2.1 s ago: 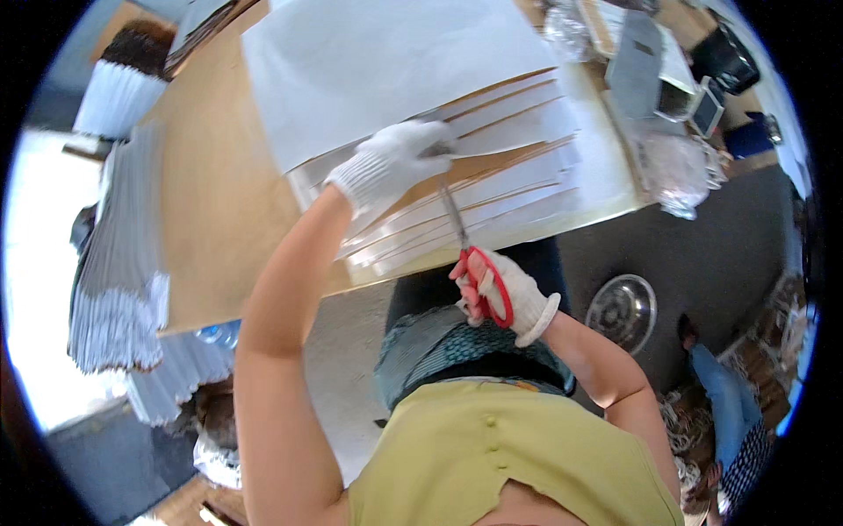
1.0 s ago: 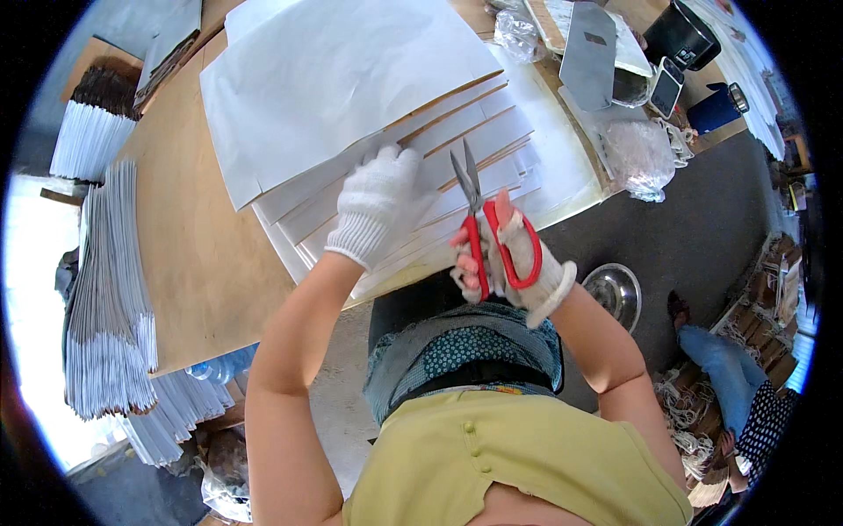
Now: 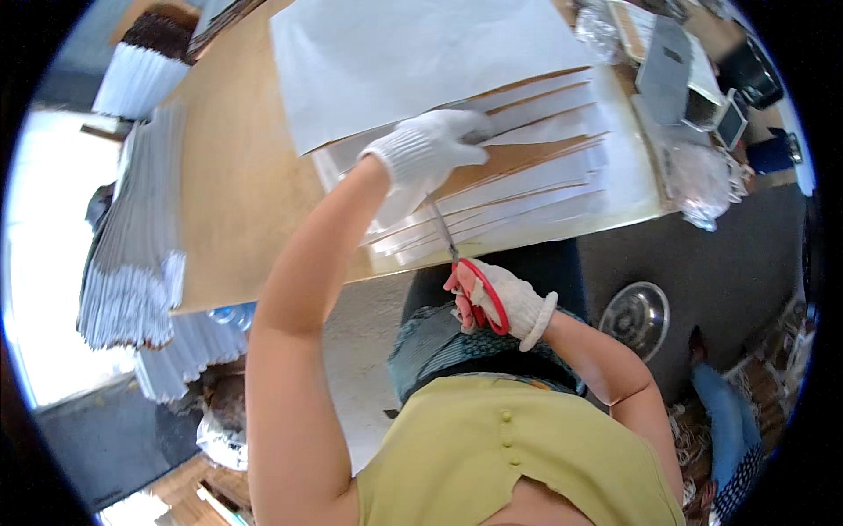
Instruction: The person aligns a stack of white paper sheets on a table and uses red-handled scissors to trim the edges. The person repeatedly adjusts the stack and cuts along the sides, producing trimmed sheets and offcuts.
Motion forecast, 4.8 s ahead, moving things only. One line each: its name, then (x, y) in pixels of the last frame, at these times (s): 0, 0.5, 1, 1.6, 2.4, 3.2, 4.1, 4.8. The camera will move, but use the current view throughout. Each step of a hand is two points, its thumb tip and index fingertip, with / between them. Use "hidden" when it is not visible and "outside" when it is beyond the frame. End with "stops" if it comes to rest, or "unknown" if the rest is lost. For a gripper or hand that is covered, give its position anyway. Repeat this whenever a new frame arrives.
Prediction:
red-handled scissors: (457, 262) (442, 282) (512, 232) (541, 183) (586, 183) (448, 267) (537, 203) (557, 215)
bunch of white paper bags: (424, 63) (427, 28) outside stops
bunch of white paper bags: hidden hidden (426, 83) (426, 83) (452, 72) (416, 76) (432, 65) (438, 57)
left hand: (481, 156)/(485, 131) (451, 106)/(458, 87) (429, 71)/(422, 23) (515, 164)/(512, 126) (487, 148)/(481, 126) (483, 125)/(480, 126) (480, 151)/(477, 128) (482, 146)/(480, 131)
right hand: (462, 272)/(455, 289) (442, 290)/(448, 303) (508, 243)/(488, 255) (559, 182)/(521, 209) (592, 177)/(570, 210) (448, 287)/(449, 296) (571, 183)/(513, 228) (577, 194)/(546, 235)

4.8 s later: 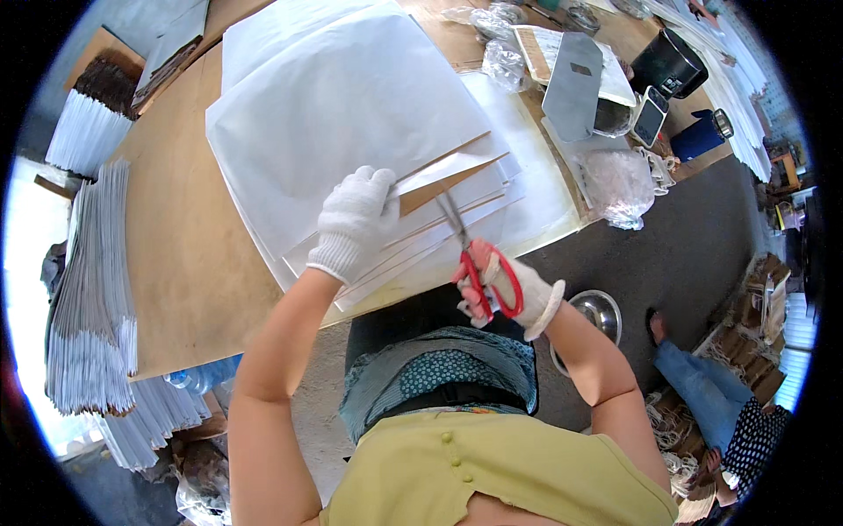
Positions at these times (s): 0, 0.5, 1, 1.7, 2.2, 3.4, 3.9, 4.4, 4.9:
red-handled scissors: (469, 250) (385, 300) (403, 292) (480, 260) (360, 328) (466, 255) (467, 233) (457, 246) (473, 254)
bunch of white paper bags: (342, 116) (326, 136) (328, 113) (341, 129) (332, 136) (246, 56) stops
left hand: (391, 196)/(388, 181) (384, 202)/(389, 186) (353, 165)/(359, 160) (386, 225)/(386, 204) (385, 220)/(390, 202) (425, 234)/(413, 185) (440, 204)/(427, 165) (410, 212)/(394, 188) (390, 209)/(392, 192)
right hand: (485, 227)/(462, 270) (392, 312)/(388, 324) (403, 292)/(399, 321) (488, 251)/(468, 287) (358, 330)/(363, 356) (475, 260)/(447, 279) (489, 221)/(447, 261) (481, 238)/(446, 281) (480, 252)/(466, 273)

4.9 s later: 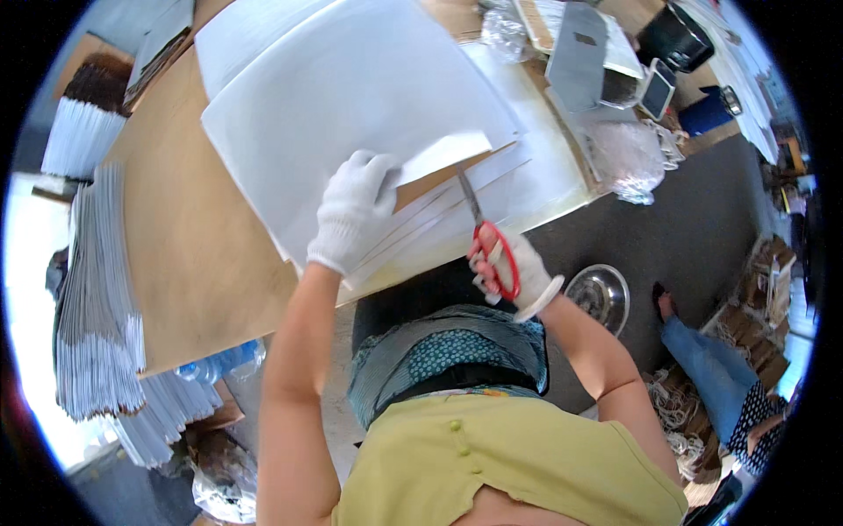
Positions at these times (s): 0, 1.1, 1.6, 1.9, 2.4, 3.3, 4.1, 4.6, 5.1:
red-handled scissors: (482, 230) (466, 233) (461, 215) (511, 203) (372, 294) (456, 239) (459, 206) (463, 248) (430, 263)
bunch of white paper bags: (345, 112) (351, 104) (339, 100) (341, 103) (336, 103) (336, 89) (336, 97) (336, 101) (333, 110)
left hand: (394, 184)/(396, 166) (400, 179)/(401, 153) (417, 180)/(406, 161) (403, 179)/(401, 164) (398, 180)/(401, 163) (391, 168)/(395, 155) (418, 188)/(405, 165) (405, 182)/(402, 166) (393, 186)/(398, 166)
right hand: (489, 228)/(476, 250) (493, 216)/(450, 264) (490, 197)/(449, 253) (515, 196)/(501, 228) (371, 311)/(379, 321) (484, 227)/(444, 273) (491, 187)/(443, 248) (483, 228)/(461, 271) (435, 264)/(425, 291)

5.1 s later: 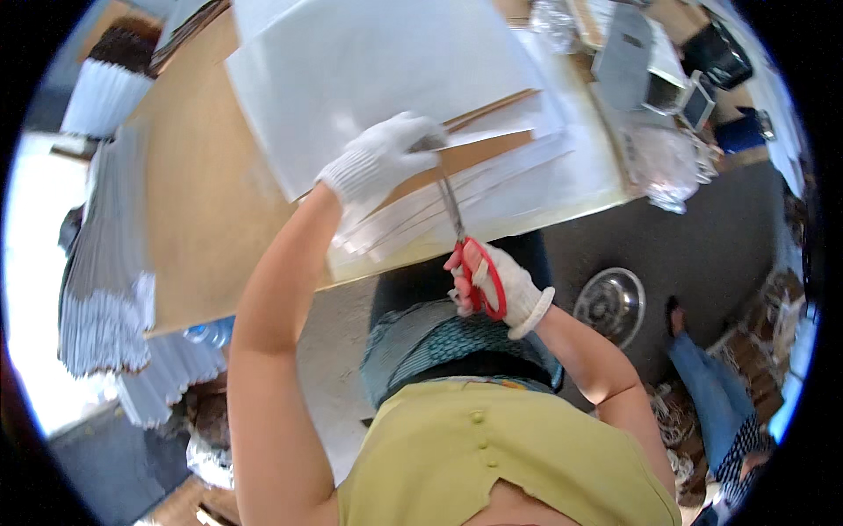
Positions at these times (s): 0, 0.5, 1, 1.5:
red-handled scissors: (464, 242) (392, 271) (465, 218) (499, 201)
bunch of white paper bags: (375, 79) (376, 66) (238, 2) outside
white paper bag: hidden hidden (421, 92) (399, 84)
left hand: (434, 160)/(439, 141) (421, 151)/(421, 138) (369, 19)/outside (463, 168)/(454, 139)
right hand: (469, 244)/(454, 270) (392, 274)/(401, 297) (480, 211)/(448, 251) (537, 184)/(480, 236)

